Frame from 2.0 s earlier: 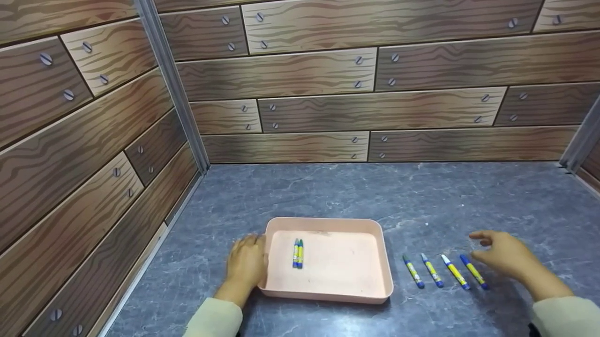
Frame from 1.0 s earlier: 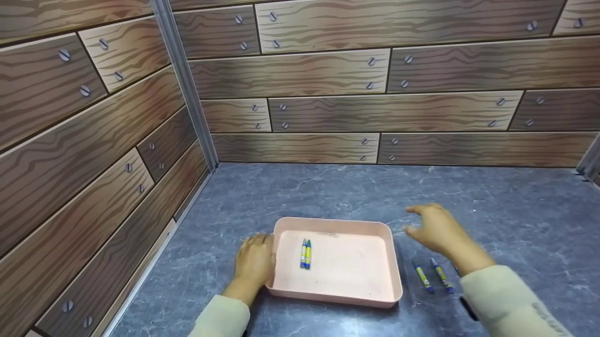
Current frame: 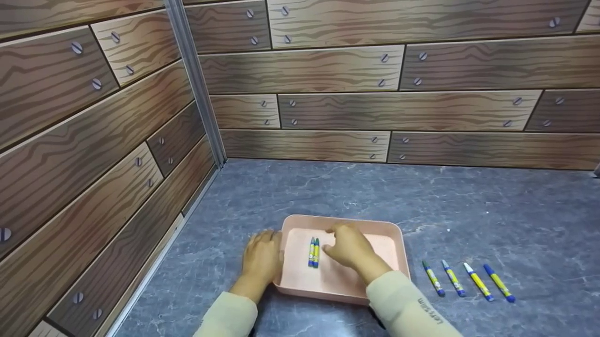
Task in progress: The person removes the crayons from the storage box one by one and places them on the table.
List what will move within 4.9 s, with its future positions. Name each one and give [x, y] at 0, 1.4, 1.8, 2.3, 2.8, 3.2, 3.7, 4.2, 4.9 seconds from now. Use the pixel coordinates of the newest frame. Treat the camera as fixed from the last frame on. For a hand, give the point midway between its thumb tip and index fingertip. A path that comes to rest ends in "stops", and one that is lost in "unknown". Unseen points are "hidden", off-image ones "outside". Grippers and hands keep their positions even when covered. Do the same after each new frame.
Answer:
green crayon with yellow wrapper: [317, 253] [319, 251] [320, 251] [330, 248] [361, 233] [412, 229] [471, 243] [516, 272] [522, 284]
right hand: [333, 241] [328, 255] [328, 256] [337, 250] [368, 235] [416, 231] [473, 244] [518, 269] [525, 272]

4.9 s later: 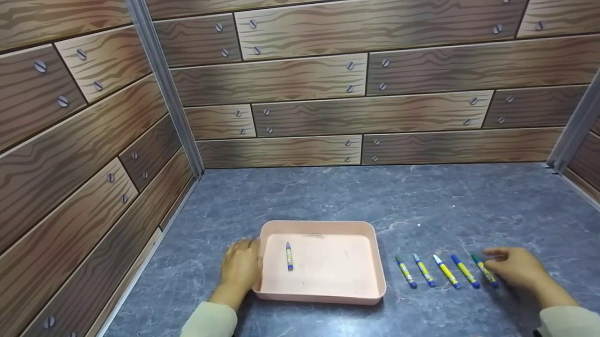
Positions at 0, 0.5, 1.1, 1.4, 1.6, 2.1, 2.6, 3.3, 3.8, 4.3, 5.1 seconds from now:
gray crayon with yellow wrapper: [289, 256] [289, 256] [289, 256] [289, 256] [289, 256] [289, 256] [289, 256] [290, 253] [291, 253] [308, 235] [384, 218]
right hand: [488, 259] [471, 231] [413, 214] [378, 217] [357, 222] [322, 239] [302, 249] [299, 256] [299, 256] [317, 237] [387, 218]

